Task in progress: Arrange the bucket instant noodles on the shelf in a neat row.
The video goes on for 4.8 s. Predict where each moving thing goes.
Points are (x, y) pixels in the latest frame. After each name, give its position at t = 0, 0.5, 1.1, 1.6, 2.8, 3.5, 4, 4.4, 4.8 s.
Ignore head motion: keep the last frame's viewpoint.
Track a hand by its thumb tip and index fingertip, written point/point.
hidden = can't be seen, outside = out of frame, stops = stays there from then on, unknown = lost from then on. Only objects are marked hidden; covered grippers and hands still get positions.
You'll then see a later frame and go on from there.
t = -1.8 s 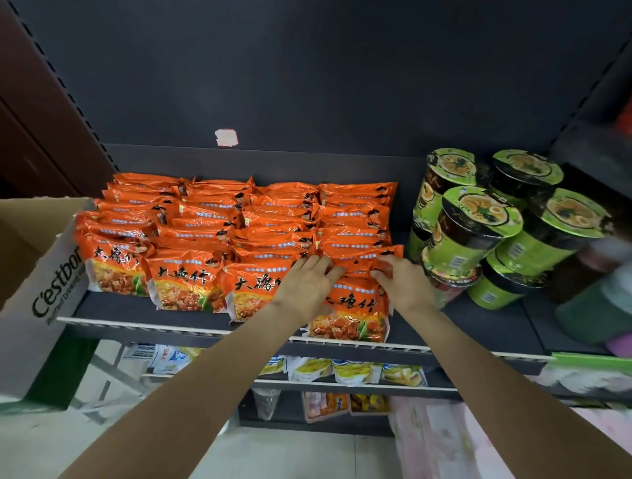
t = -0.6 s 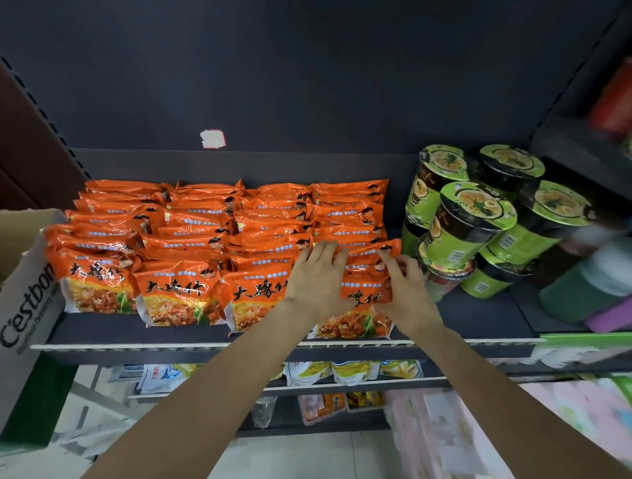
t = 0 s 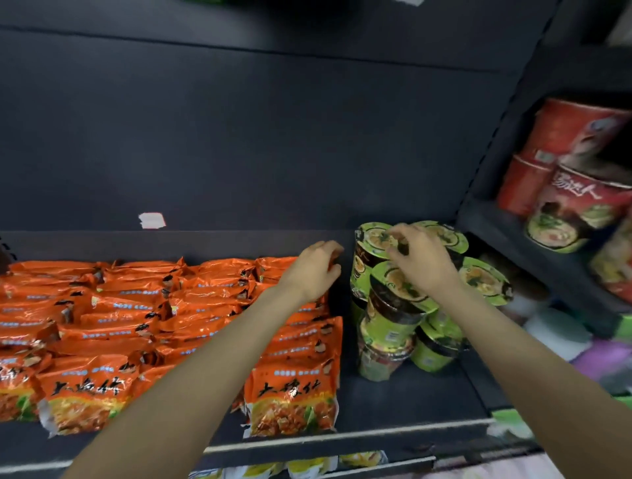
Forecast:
left hand: (336, 264)/(340, 248) (355, 236)/(356, 218) (363, 241)/(360, 232) (353, 237)/(357, 232) (362, 236)/(358, 224) (367, 236)/(355, 228) (364, 237)/(353, 227) (361, 231)/(352, 224) (362, 235)/(357, 226)
right hand: (387, 244)/(387, 229) (370, 247)/(381, 232) (371, 255)/(375, 234) (368, 253)/(373, 239) (366, 249)/(364, 233) (379, 249)/(370, 232) (382, 257)/(375, 222) (385, 253)/(386, 232) (384, 254)/(387, 233)

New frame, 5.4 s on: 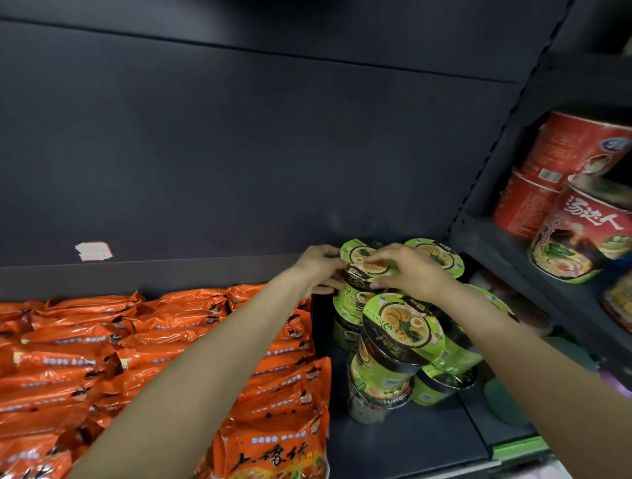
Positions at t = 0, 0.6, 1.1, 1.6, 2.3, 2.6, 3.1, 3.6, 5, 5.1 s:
green noodle cup: (395, 341) (395, 341) (389, 342) (395, 344) (393, 334) (388, 334) (386, 334) (375, 332) stops
left hand: (348, 262)/(344, 254) (354, 264)/(357, 258) (385, 333)/(373, 299) (387, 339)/(369, 309) (382, 413)/(378, 382) (373, 423)/(378, 404) (347, 411)/(355, 373) (345, 419)/(353, 371) (330, 411)/(348, 365) (327, 414)/(349, 370)
right hand: (369, 284)/(361, 256) (386, 282)/(380, 268) (389, 357)/(397, 318) (412, 366)/(414, 309) (402, 415)/(402, 378) (411, 407)/(404, 375) (400, 411)/(398, 369) (392, 398)/(397, 377) (374, 417)/(397, 373) (388, 406)/(402, 375)

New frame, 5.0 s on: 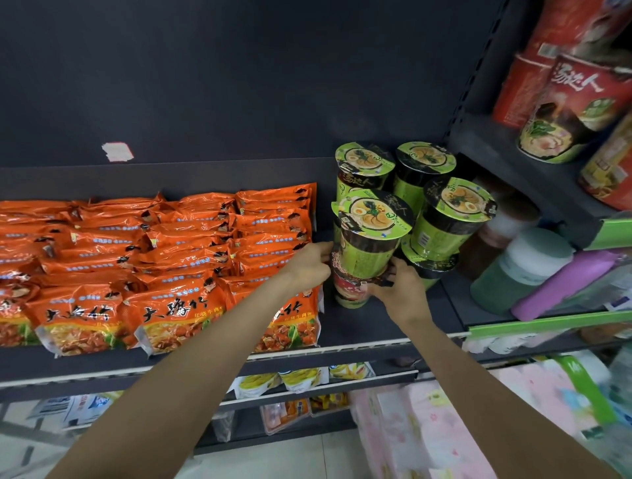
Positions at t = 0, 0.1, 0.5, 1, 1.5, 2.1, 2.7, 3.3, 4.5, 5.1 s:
left hand: (318, 278)/(338, 249) (316, 281)/(339, 254) (326, 276)/(340, 247) (324, 279)/(335, 256) (326, 264)/(342, 245) (342, 260)/(343, 235) (344, 264)/(336, 240) (346, 272)/(339, 252) (334, 222)/(344, 196) (394, 168)/(382, 150)
right hand: (359, 290)/(384, 261) (372, 283)/(387, 262) (371, 278)/(381, 267) (373, 277)/(382, 245) (377, 237)/(388, 196) (377, 237)/(393, 198) (385, 237)/(398, 202) (386, 244)/(412, 195) (437, 240)/(424, 224) (429, 165)/(430, 148)

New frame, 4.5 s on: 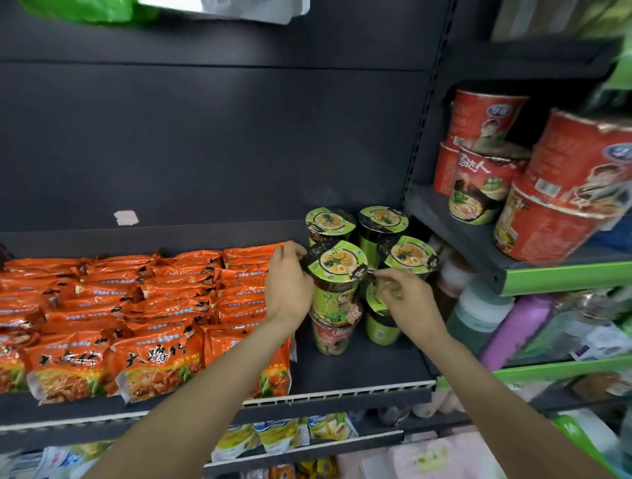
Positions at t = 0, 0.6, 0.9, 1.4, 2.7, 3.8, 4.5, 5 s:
left hand: (295, 273)/(304, 251) (350, 228)/(343, 213) (347, 231)/(344, 215) (358, 229)/(340, 226) (347, 234)/(340, 213) (350, 281)/(347, 242) (357, 279)/(353, 242) (341, 219)/(342, 211)
right hand: (383, 288)/(373, 274) (378, 225)/(381, 211) (367, 227)/(379, 213) (371, 223)/(390, 227) (375, 228)/(369, 212) (374, 267)/(377, 236) (375, 259)/(379, 237) (373, 222)/(377, 214)

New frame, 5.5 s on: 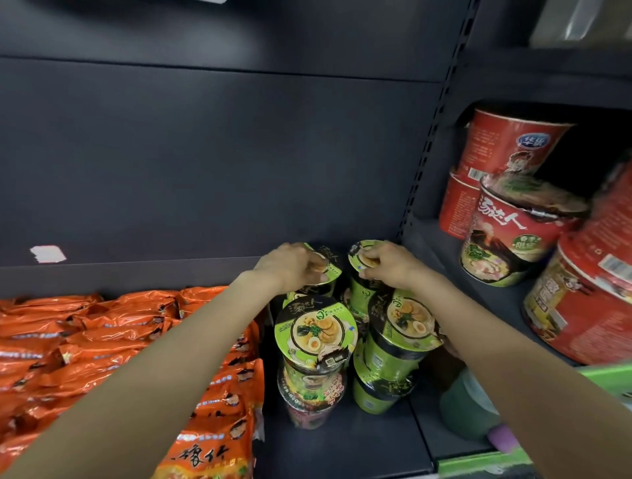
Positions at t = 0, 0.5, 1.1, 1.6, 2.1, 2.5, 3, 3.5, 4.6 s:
green noodle cup: (400, 336) (400, 336) (400, 336) (400, 336) (400, 336) (400, 336) (400, 336) (395, 336) (388, 333)
left hand: (326, 275)/(326, 259) (328, 276)/(326, 260) (328, 277)/(327, 260) (328, 277)/(327, 259) (329, 277)/(327, 259) (324, 279)/(326, 258) (330, 271)/(330, 269) (358, 348)/(344, 298) (313, 379)/(335, 324)
right hand: (359, 271)/(364, 253) (366, 277)/(364, 256) (365, 282)/(359, 260) (353, 275)/(368, 240) (341, 264)/(374, 249) (348, 267)/(380, 257) (358, 272)/(366, 252) (388, 353)/(392, 294) (409, 356)/(397, 307)

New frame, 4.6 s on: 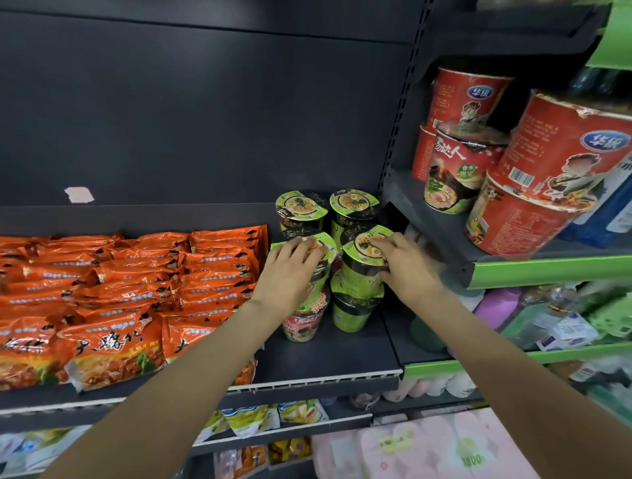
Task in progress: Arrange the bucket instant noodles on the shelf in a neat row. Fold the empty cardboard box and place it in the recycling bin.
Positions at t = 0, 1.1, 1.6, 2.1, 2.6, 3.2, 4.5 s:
green noodle cup: (304, 269) (306, 263) (303, 266) (303, 266) (304, 264) (304, 262) (258, 297)
pink noodle cup: (303, 322) (303, 322) (303, 322) (303, 322) (312, 318) (311, 314) (245, 358)
green noodle cup: (365, 261) (365, 261) (364, 259) (370, 259) (374, 258) (373, 258) (320, 302)
green noodle cup: (354, 309) (354, 309) (356, 310) (358, 309) (357, 311) (354, 309) (295, 360)
left hand: (303, 289)/(321, 246) (332, 302)/(337, 294) (336, 323)/(344, 288) (333, 318)/(344, 279) (295, 335)/(311, 315) (287, 332)/(301, 316) (3, 426)/(16, 415)
right hand: (379, 271)/(372, 234) (372, 307)/(373, 289) (379, 323)/(378, 293) (380, 320)/(377, 291) (371, 318)/(368, 301) (372, 332)/(369, 324) (84, 400)/(80, 399)

